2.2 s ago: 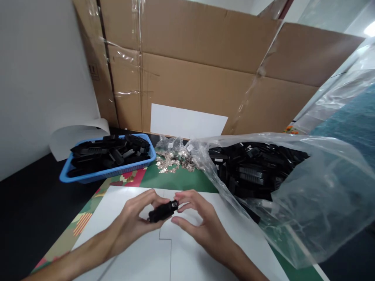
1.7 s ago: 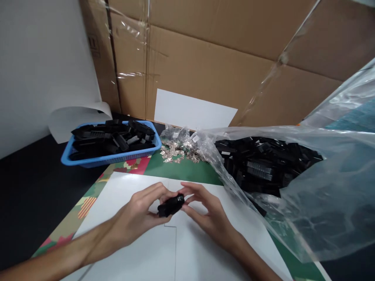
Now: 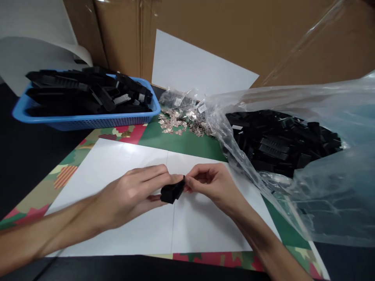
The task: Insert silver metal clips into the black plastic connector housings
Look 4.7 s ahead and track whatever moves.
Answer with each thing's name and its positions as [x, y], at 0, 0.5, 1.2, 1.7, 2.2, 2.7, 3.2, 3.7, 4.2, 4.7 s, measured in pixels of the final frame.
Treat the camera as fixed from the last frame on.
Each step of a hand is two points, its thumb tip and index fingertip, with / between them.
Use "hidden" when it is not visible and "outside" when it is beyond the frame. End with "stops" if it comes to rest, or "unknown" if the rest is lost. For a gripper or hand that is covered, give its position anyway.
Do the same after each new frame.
black plastic connector housing: [173, 191] [172, 192] [174, 198] [168, 187] [168, 187] [163, 163] [165, 167] [164, 169] [163, 167] [165, 170]
left hand: [169, 193]/[184, 179] [168, 193]/[186, 179] [171, 197]/[189, 184] [169, 187]/[184, 181] [173, 188]/[185, 178] [172, 163]/[172, 171] [174, 161]/[165, 181] [172, 162]/[161, 186] [173, 161]/[160, 183] [175, 165]/[160, 189]
right hand: [182, 180]/[184, 185] [183, 180]/[184, 185] [185, 186]/[189, 189] [189, 178]/[185, 184] [188, 176]/[183, 184] [181, 185]/[181, 161] [181, 180]/[181, 167] [183, 183]/[184, 174] [188, 180]/[184, 181] [188, 186]/[187, 191]

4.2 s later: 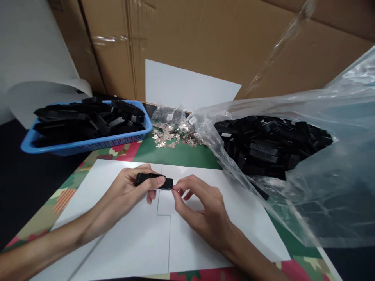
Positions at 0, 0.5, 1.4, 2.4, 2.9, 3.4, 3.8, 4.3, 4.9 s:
black plastic connector housing: [155, 182] [157, 185] [157, 193] [173, 186] [170, 185] [169, 187] [164, 201] [161, 211] [164, 218]
left hand: [163, 175]/[153, 198] [166, 179]/[152, 204] [166, 192]/[168, 191] [166, 196]/[171, 178] [166, 194]/[172, 178] [166, 197]/[170, 180] [161, 199]/[171, 190] [161, 211]/[169, 199] [164, 217]/[163, 203]
right hand: [179, 193]/[174, 195] [179, 199]/[177, 204] [169, 216]/[170, 178] [175, 194]/[177, 190] [175, 192]/[177, 192] [176, 194]/[175, 184] [181, 199]/[173, 183] [182, 197]/[183, 170] [179, 201]/[175, 168]

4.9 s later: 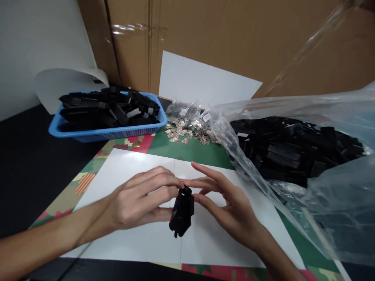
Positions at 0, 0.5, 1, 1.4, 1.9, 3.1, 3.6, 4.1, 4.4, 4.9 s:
black plastic connector housing: [182, 211] [309, 155] hidden hidden hidden hidden hidden hidden hidden hidden
black plastic connector housing: hidden hidden hidden hidden hidden [202, 196] [197, 185] [192, 177] [191, 174] [194, 179]
silver metal clip: hidden hidden hidden hidden hidden hidden hidden hidden [213, 165] [219, 176]
left hand: [181, 210]/[183, 197] [173, 174]/[171, 165] [171, 168]/[170, 163] [170, 167]/[169, 164] [152, 93]/[153, 96] [205, 178]/[198, 194] [197, 171]/[200, 186] [192, 164]/[190, 180] [192, 163]/[193, 177] [187, 184]/[197, 175]
right hand: [196, 196]/[195, 164] [312, 150]/[338, 137] [165, 228]/[174, 209] [170, 217]/[171, 212] [214, 193]/[203, 185] [204, 197]/[204, 191] [211, 151]/[206, 147] [208, 146]/[204, 148] [218, 164]/[215, 166] [222, 178]/[220, 175]

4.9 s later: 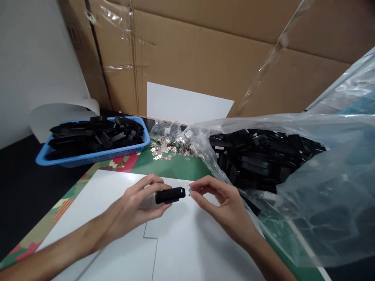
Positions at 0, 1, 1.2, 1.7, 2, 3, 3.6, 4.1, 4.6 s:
black plastic connector housing: [170, 195] [171, 198] [172, 195] [165, 206] [164, 202] [157, 169] [164, 189] [166, 201] [164, 201]
left hand: [164, 202]/[172, 191] [162, 203]/[173, 190] [163, 202]/[171, 188] [167, 214]/[184, 207] [167, 207]/[182, 200] [157, 165]/[159, 164] [164, 195]/[170, 188] [164, 203]/[174, 196] [162, 205]/[171, 195]
right hand: [193, 193]/[192, 190] [193, 202]/[188, 202] [188, 210]/[186, 189] [183, 217]/[185, 186] [180, 217]/[180, 192] [174, 164]/[168, 162] [181, 191]/[179, 186] [181, 194]/[178, 196] [179, 195]/[177, 194]

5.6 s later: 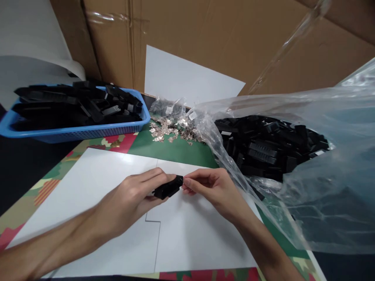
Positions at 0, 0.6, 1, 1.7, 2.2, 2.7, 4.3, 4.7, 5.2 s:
black plastic connector housing: [169, 187] [169, 191] [168, 188] [164, 174] [163, 175] [174, 189] [296, 136] stops
left hand: [163, 190]/[181, 181] [160, 193]/[180, 182] [166, 192]/[179, 184] [178, 174]/[170, 178] [176, 181]/[168, 181] [175, 201]/[174, 167] [177, 171]/[175, 169] [176, 185]/[172, 178] [173, 189]/[176, 178]
right hand: [182, 180]/[181, 186] [179, 184]/[183, 188] [195, 176]/[187, 172] [186, 184]/[180, 166] [192, 190]/[185, 165] [195, 188]/[189, 170] unknown

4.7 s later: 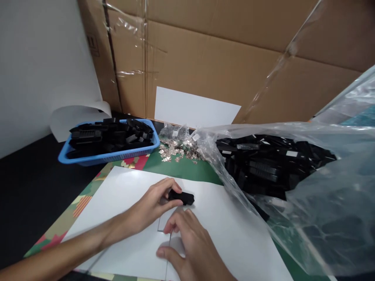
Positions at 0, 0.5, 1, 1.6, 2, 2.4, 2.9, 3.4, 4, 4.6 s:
black plastic connector housing: [181, 197] [180, 201] [181, 202] [180, 206] [180, 208] [180, 207] [180, 207] [177, 196] [178, 196] [178, 204]
small white label: hidden hidden hidden [187, 197] [189, 194] [182, 205] [181, 207] [176, 197] [176, 196] hidden
silver metal clip: hidden hidden hidden hidden hidden hidden hidden hidden [196, 191] [191, 198]
left hand: [183, 201]/[180, 195] [181, 206]/[183, 195] [179, 204]/[180, 191] [181, 212]/[180, 196] [181, 215]/[179, 196] [181, 215]/[179, 198] [181, 213]/[179, 198] [173, 198]/[185, 189] [175, 199]/[183, 188] [176, 208]/[183, 194]
right hand: [169, 248]/[168, 235] [175, 227]/[175, 213] [170, 240]/[168, 234] [191, 202]/[193, 200] [193, 205]/[186, 192] [184, 209]/[181, 202] [182, 209]/[180, 204] [196, 161]/[193, 164] [200, 195]/[200, 187] [194, 200]/[195, 201]

